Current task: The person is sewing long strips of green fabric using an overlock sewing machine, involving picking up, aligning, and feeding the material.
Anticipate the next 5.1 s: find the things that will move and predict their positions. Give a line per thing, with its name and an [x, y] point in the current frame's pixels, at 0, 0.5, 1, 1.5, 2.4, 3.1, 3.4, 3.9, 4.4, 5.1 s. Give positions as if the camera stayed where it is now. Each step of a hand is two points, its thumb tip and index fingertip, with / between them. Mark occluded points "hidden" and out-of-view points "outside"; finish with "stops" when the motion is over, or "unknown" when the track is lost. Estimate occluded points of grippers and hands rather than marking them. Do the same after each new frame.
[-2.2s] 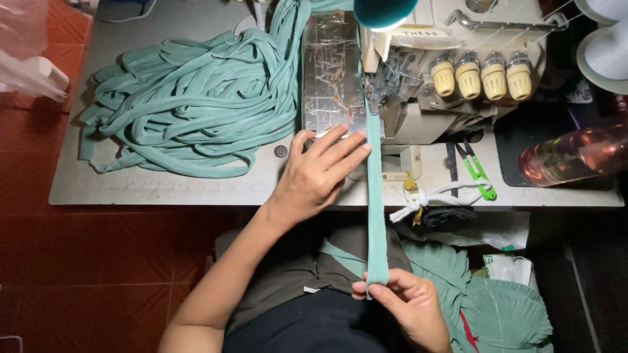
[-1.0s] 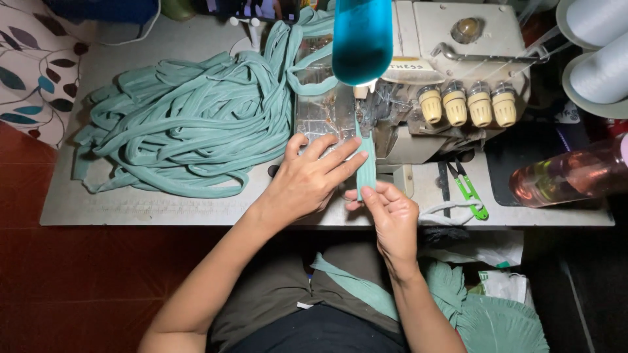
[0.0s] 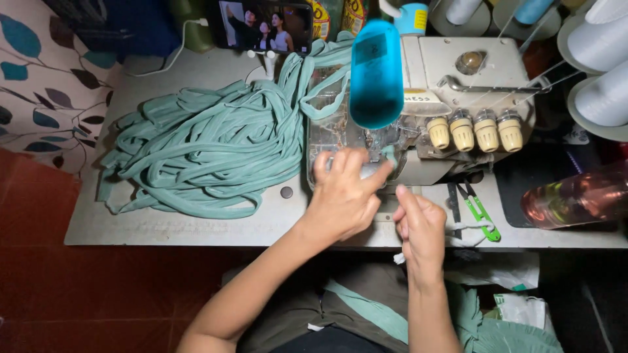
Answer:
green fabric strip: [324, 106] [302, 75] [265, 139] [266, 145] stops
green fabric strip: [371, 310] [371, 310] [348, 296] [322, 312] [318, 311] [297, 278] [268, 256] [312, 306] [356, 291] [373, 230]
left hand: [369, 192]/[388, 169] [266, 73]/[273, 79] [198, 161]/[197, 161] [301, 292]/[313, 278] [254, 282]/[258, 278] [124, 247]/[108, 227] [107, 247]/[104, 236] [314, 309]/[309, 307] [364, 280]/[365, 276] [341, 148]/[343, 149]
right hand: [401, 187]/[393, 215] [409, 241]/[398, 264] [354, 298]/[370, 294] [334, 325]/[338, 317] [367, 331]/[364, 327] unknown

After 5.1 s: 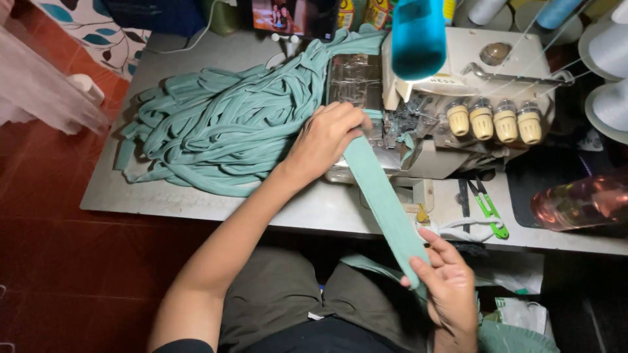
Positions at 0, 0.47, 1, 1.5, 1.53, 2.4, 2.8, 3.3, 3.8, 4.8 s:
green fabric strip: [388, 211] [404, 206] [415, 219] [412, 223] [412, 222] [379, 223] [386, 219] [389, 222] [390, 197] [389, 197]
left hand: [362, 130]/[364, 130] [353, 181]/[352, 152] [350, 157]/[353, 155] [350, 148]/[351, 152] [346, 146]/[350, 153] [379, 162]/[388, 158] [379, 157]/[392, 146] [365, 175]/[383, 151] [363, 179]/[387, 152] [363, 198]/[391, 164]
right hand: [413, 260]/[419, 233] [436, 252]/[440, 251] [462, 264]/[467, 271] [452, 263]/[459, 274] [449, 264]/[459, 272] [370, 285]/[368, 288] [376, 281]/[372, 281] [379, 286]/[381, 289] [386, 241]/[385, 245] [382, 241]/[389, 230]

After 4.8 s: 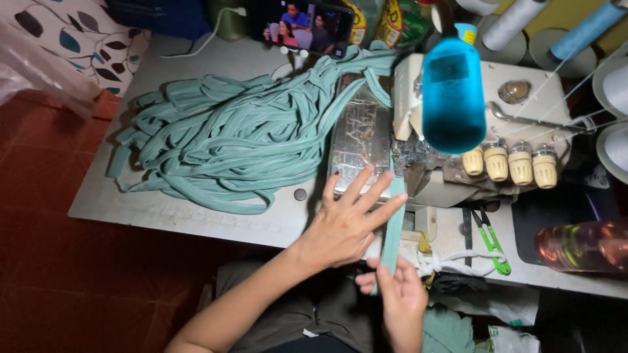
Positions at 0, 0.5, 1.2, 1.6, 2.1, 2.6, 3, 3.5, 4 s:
green fabric strip: [394, 226] [386, 242] [380, 251] [380, 249] [392, 271] [396, 248] [395, 232] [397, 198] [400, 201]
left hand: [367, 226]/[400, 196] [338, 333]/[348, 317] [351, 346]/[358, 329] [350, 348]/[353, 322] [350, 303]/[366, 286] [377, 205]/[401, 199] [364, 203]/[404, 203] [385, 220]/[406, 201] [389, 220]/[401, 193]
right hand: [382, 270]/[390, 258] [356, 329]/[359, 322] [355, 351]/[354, 352] [357, 351]/[363, 348] outside [382, 346]/[378, 352] [385, 296]/[376, 292] [394, 224]/[388, 221] [403, 224]/[396, 220]

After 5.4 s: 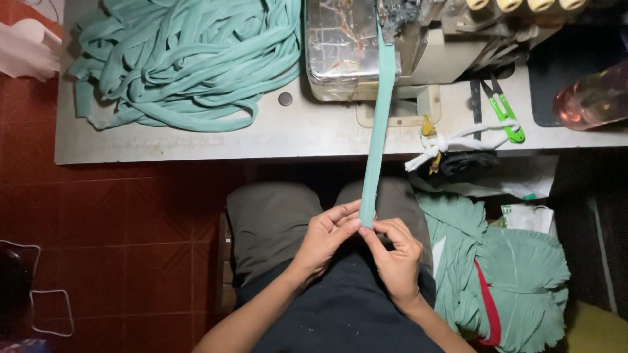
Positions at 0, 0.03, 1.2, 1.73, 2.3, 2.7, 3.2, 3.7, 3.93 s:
green fabric strip: [380, 123] [380, 124] [388, 138] [388, 107] [387, 62] outside outside outside outside
left hand: [360, 223]/[366, 202] [360, 223]/[366, 202] [347, 83]/[381, 61] [351, 81]/[392, 59] [367, 84]/[390, 58] [356, 73]/[384, 54] [369, 74]/[398, 44] outside outside
right hand: [362, 228]/[366, 227] [362, 228]/[366, 227] [378, 255]/[373, 256] [378, 189]/[371, 193] [379, 112]/[376, 120] [386, 71]/[384, 92] [417, 42]/[404, 83] [420, 98]/[407, 134] [395, 100]/[392, 135]

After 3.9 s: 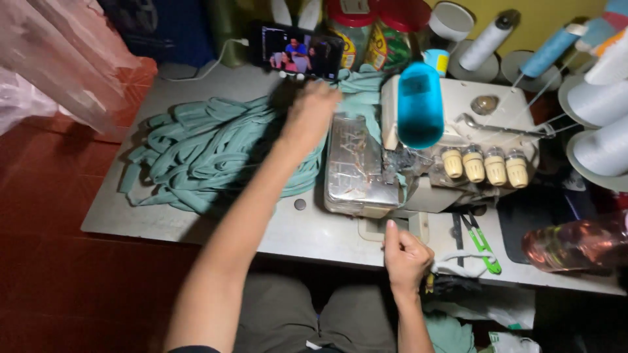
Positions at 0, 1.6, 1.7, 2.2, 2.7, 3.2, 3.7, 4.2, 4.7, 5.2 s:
green fabric strip: [355, 104] [270, 159] [272, 160] [308, 161] [286, 155] stops
ribbed green fabric strip: hidden hidden hidden hidden outside outside [434, 348] [407, 313] [396, 309] [337, 312]
pile of sewn green strips: [221, 152] [240, 150] [241, 151] [269, 146] [237, 133] stops
left hand: [320, 106]/[327, 102] [178, 168]/[165, 156] [177, 168]/[165, 156] [247, 191]/[256, 163] unknown

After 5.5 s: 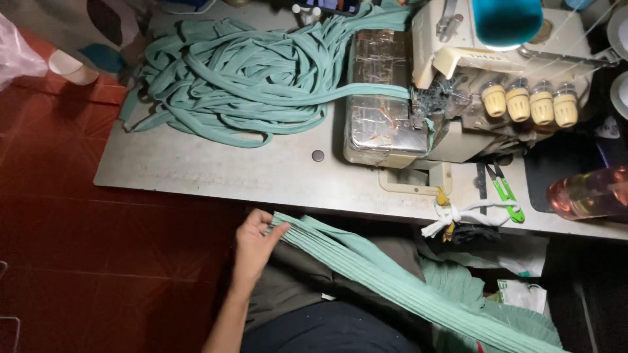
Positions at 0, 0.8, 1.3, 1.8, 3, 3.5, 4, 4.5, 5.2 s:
ribbed green fabric strip: [392, 289] [370, 247] [408, 188] [431, 188] [440, 200] [438, 200] [438, 201] [437, 200] [402, 214]
left hand: [287, 224]/[276, 222] [362, 230]/[362, 223] [381, 108]/[374, 106] [357, 146]/[366, 128] [358, 134]/[362, 132] [352, 153]/[366, 137] [358, 139]/[358, 140] [371, 129]/[354, 133] [369, 133]/[369, 134]
right hand: [468, 340]/[471, 329] [367, 264]/[357, 251] [434, 248]/[426, 243] [466, 261]/[478, 241] [508, 265]/[511, 270] [510, 265]/[513, 271] [518, 266]/[523, 274] [512, 268]/[515, 274] [427, 298]/[429, 278]

